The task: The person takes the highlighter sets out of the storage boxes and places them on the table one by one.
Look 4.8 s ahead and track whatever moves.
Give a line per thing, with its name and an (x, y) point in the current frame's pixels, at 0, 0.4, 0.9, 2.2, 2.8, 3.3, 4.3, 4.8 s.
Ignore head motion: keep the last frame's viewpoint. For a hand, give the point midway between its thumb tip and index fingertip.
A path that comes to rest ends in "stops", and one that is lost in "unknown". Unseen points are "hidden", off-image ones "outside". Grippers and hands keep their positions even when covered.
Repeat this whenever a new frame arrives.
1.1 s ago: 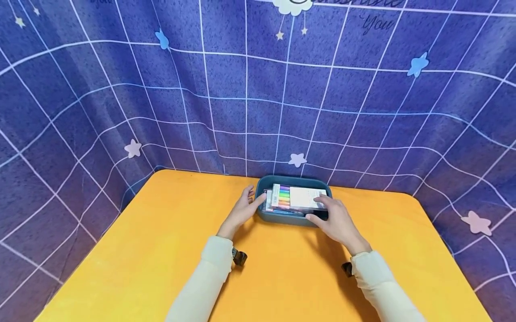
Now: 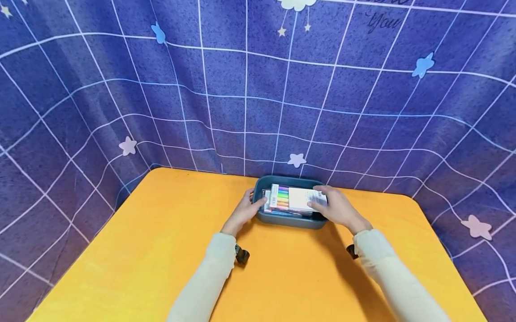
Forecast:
right hand: (306, 195) (301, 192) (296, 190) (298, 199) (299, 199) (297, 201) (294, 195) (292, 191)

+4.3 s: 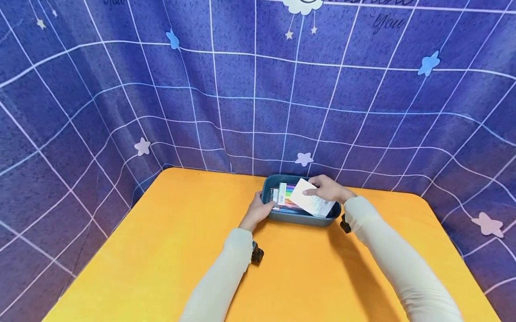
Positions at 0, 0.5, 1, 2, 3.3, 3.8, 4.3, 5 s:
small white notepad: (312, 198) (311, 194) (309, 191) (309, 188) (309, 189) (307, 191) (304, 195) (303, 199)
right hand: (301, 193) (300, 189) (301, 184) (301, 180) (301, 182) (300, 181) (298, 186) (296, 188)

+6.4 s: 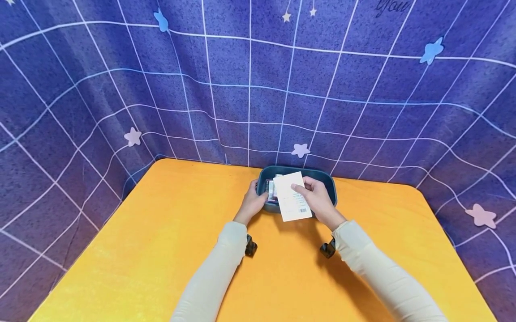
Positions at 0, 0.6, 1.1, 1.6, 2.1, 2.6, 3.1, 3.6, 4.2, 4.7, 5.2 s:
small white notepad: (293, 196) (292, 199) (289, 204) (285, 208) (283, 213) (280, 220) (278, 226) (277, 231) (277, 234) stops
right hand: (288, 187) (287, 189) (283, 192) (280, 198) (278, 201) (275, 208) (273, 212) (272, 217) (273, 220) stops

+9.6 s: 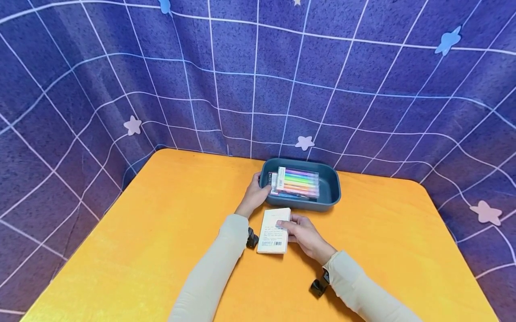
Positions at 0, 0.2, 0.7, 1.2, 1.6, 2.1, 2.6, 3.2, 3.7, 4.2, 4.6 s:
right hand: (272, 220) (272, 221) (273, 222) (274, 226) (276, 227) (278, 230) (280, 230) (282, 228) (285, 224) (289, 215) (292, 206)

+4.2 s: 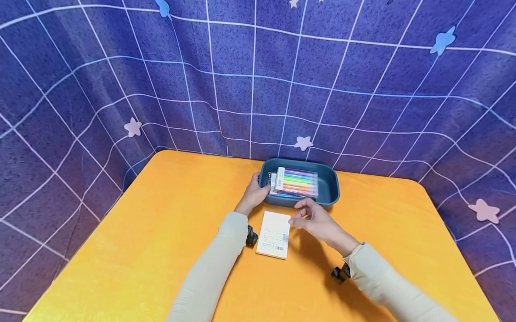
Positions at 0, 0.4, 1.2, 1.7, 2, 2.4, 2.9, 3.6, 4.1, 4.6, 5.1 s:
right hand: (288, 214) (291, 205) (292, 194) (295, 189) (295, 183) (296, 180) (294, 174) (294, 171) (292, 172) (290, 168) (288, 168)

